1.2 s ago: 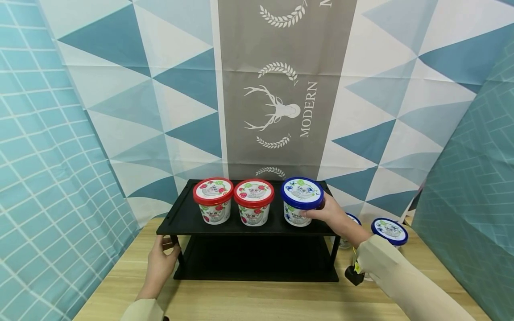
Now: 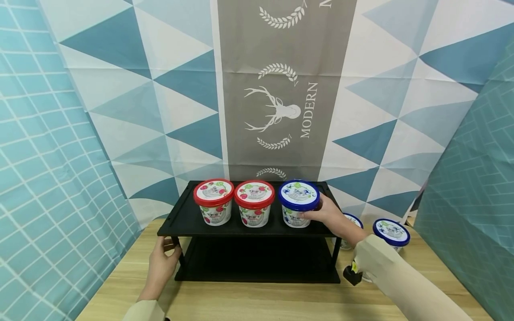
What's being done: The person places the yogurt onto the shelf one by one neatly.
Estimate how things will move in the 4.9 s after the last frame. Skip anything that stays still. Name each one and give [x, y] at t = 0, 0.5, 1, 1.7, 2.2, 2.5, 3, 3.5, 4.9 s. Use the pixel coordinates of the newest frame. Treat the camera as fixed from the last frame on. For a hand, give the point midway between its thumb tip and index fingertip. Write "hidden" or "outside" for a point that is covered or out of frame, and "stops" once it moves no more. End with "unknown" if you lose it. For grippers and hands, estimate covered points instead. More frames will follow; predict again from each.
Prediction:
right hand: [297, 203] [297, 204] [298, 203] [305, 203] [343, 206] [368, 219] [389, 235] [397, 252] [377, 262]

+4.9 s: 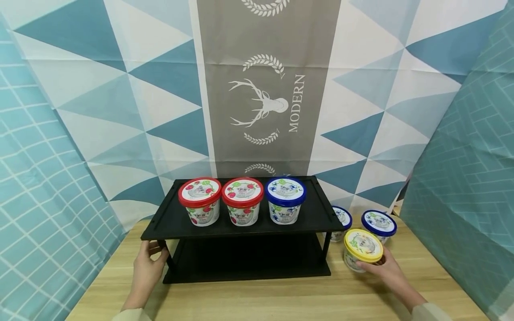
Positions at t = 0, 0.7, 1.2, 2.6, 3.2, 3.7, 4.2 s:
yogurt tub with yellow lid: [362, 251] [361, 250] [362, 250] [365, 253] [359, 255] [352, 258] [346, 260]
right hand: [366, 254] [363, 253] [363, 253] [365, 256] [360, 259] [354, 262] [348, 264]

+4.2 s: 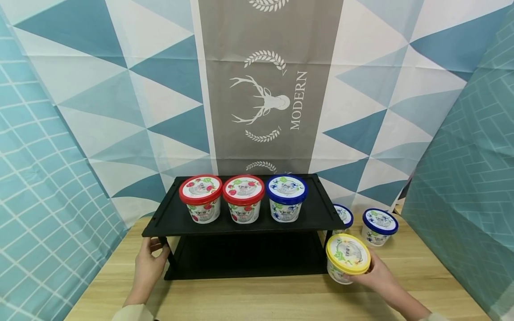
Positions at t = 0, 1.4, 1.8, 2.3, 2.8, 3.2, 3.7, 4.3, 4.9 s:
yogurt tub with yellow lid: [347, 259] [332, 260] [328, 260] [324, 259] [324, 258] [320, 257] [315, 256] [310, 255] [306, 254]
right hand: [348, 262] [332, 262] [328, 261] [324, 261] [323, 260] [319, 260] [315, 258] [310, 257] [304, 255]

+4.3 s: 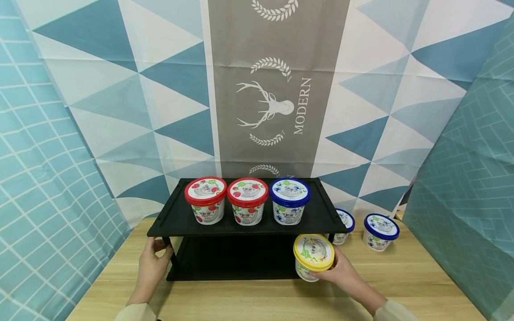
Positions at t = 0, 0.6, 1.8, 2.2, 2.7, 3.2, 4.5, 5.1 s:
yogurt tub with yellow lid: [312, 258] [308, 257] [292, 255] [287, 255] [280, 253] [275, 253] [263, 253] [260, 253]
right hand: [312, 260] [306, 258] [290, 255] [285, 254] [277, 251] [272, 251] [261, 249] [257, 248]

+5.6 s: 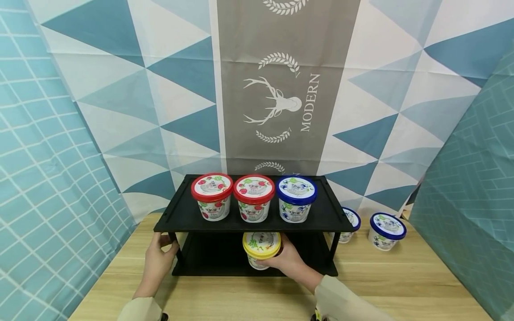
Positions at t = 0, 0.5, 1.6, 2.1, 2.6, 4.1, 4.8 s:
yogurt tub with yellow lid: [261, 250] [258, 249] [250, 248] [246, 248] [241, 248] [230, 248] [225, 248]
right hand: [258, 245] [255, 245] [247, 243] [243, 244] [238, 244] [227, 244] [222, 245]

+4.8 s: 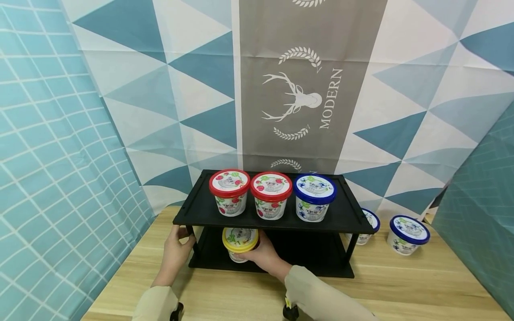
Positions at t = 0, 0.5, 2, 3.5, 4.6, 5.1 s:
yogurt tub with yellow lid: [240, 243] [237, 243] [233, 243] stops
right hand: [237, 240] [234, 240] [229, 239] [225, 239] [226, 242] [238, 242]

